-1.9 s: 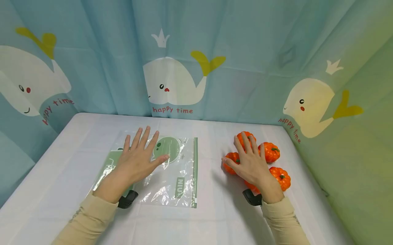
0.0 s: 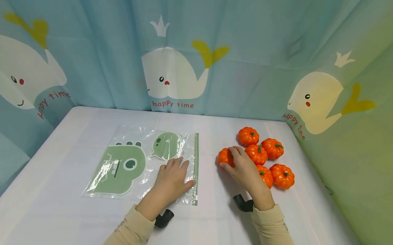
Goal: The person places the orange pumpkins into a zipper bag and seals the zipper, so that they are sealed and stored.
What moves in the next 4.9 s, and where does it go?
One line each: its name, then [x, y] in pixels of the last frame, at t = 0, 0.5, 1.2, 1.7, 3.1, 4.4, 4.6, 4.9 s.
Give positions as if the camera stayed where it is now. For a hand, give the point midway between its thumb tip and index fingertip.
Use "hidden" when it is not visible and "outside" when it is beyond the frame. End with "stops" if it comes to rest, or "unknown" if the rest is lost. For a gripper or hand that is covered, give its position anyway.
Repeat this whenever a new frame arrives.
clear zipper bag with green dinosaur print: [147, 164] [147, 164] [149, 162] [151, 161] [151, 159] stops
small orange pumpkin: [227, 158] [227, 158] [227, 159] [224, 158] [206, 158] [204, 155] [201, 156] [204, 158]
left hand: [190, 173] [195, 180] [192, 180] [192, 179] [184, 177] [186, 168] [185, 166] [186, 164]
right hand: [225, 158] [226, 160] [226, 159] [224, 158] [205, 159] stops

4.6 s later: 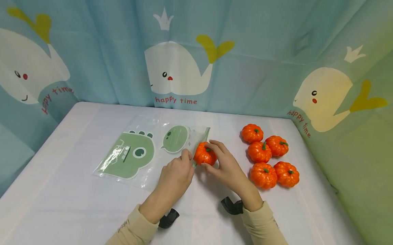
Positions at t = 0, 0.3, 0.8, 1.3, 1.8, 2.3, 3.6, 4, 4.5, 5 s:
clear zipper bag with green dinosaur print: [157, 153] [155, 153] [154, 154] [152, 152] [153, 152] [155, 150] [158, 158] [159, 156] [160, 158] [155, 163]
small orange pumpkin: [205, 154] [207, 156] [204, 154] [202, 153] [197, 153] [197, 153] [198, 153] [197, 147] [197, 149] [190, 151]
left hand: [188, 163] [189, 161] [192, 160] [188, 168] [186, 169] [186, 165] [191, 166] [193, 157] [189, 152] [191, 154]
right hand: [204, 156] [207, 156] [204, 156] [207, 156] [203, 157] [203, 165] [204, 156] [204, 152] [203, 155] [199, 159]

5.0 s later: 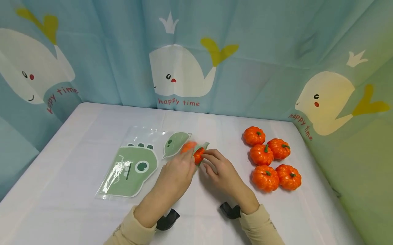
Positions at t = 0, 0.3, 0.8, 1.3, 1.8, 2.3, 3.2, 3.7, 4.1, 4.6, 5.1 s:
clear zipper bag with green dinosaur print: [158, 164] [159, 164] [161, 163] [167, 164] [170, 163] [165, 158] [166, 166] [161, 159] [160, 157] stops
small orange pumpkin: [193, 152] [193, 152] [198, 149] [203, 148] [205, 149] [199, 149] [192, 145] [191, 139] stops
small orange pumpkin: [265, 178] [265, 178] [265, 178] [265, 178] [265, 178] [265, 178] [265, 178] [265, 178] [265, 178] [263, 178] [259, 174]
left hand: [194, 155] [193, 156] [194, 151] [195, 151] [200, 165] [196, 165] [203, 161] [197, 163] [196, 164] [196, 163] [191, 166]
right hand: [201, 161] [201, 163] [205, 161] [213, 154] [217, 151] [207, 158] [200, 163] [220, 156] [255, 154] [255, 166] [252, 163]

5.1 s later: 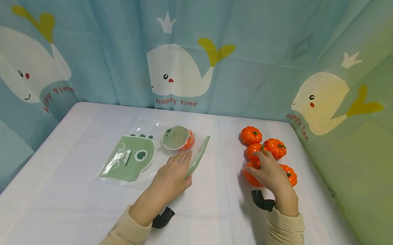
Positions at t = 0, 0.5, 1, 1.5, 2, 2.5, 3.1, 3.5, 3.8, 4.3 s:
small orange pumpkin: [255, 173] [239, 165] [233, 164] [221, 162] [207, 160] [204, 158] [199, 159] [200, 159] [199, 159] [199, 155]
left hand: [189, 165] [181, 172] [183, 162] [185, 164] [188, 165] [192, 169] [188, 163] [187, 163] [190, 165] [194, 170]
right hand: [249, 163] [236, 156] [230, 159] [221, 162] [207, 161] [204, 159] [202, 161] [203, 160] [202, 160] [205, 157]

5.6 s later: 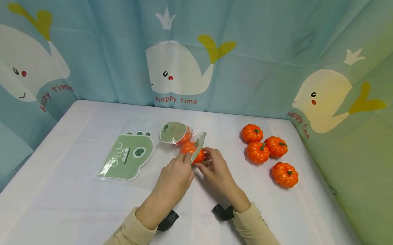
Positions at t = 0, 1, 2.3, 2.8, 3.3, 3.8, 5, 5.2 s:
clear zipper bag with green dinosaur print: [155, 154] [157, 157] [165, 166] [166, 163] [169, 155] [165, 152] [167, 148] [167, 146]
small orange pumpkin: [182, 135] [182, 140] [176, 143] [178, 144] [183, 138] [179, 135] [174, 130] [175, 128]
small orange pumpkin: [193, 153] [191, 154] [190, 158] [194, 156] [197, 154] [190, 152] [176, 150] [175, 149]
left hand: [187, 164] [198, 166] [204, 161] [201, 163] [188, 166] [189, 161] [194, 162] [190, 161]
right hand: [198, 158] [204, 157] [203, 156] [209, 158] [209, 159] [198, 168] [194, 174] [195, 173]

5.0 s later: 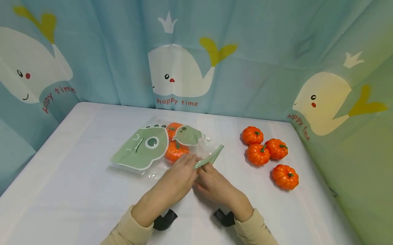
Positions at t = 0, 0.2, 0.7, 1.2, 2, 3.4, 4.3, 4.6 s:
small orange pumpkin: [258, 154] [258, 154] [258, 154] [258, 154] [257, 154] [233, 158] [215, 159] [216, 159]
left hand: [195, 164] [191, 162] [187, 172] [187, 172] [187, 181] [186, 175] [184, 172] [190, 176]
right hand: [195, 175] [196, 175] [204, 167] [236, 153] [256, 152] [231, 157] [215, 158] [216, 157]

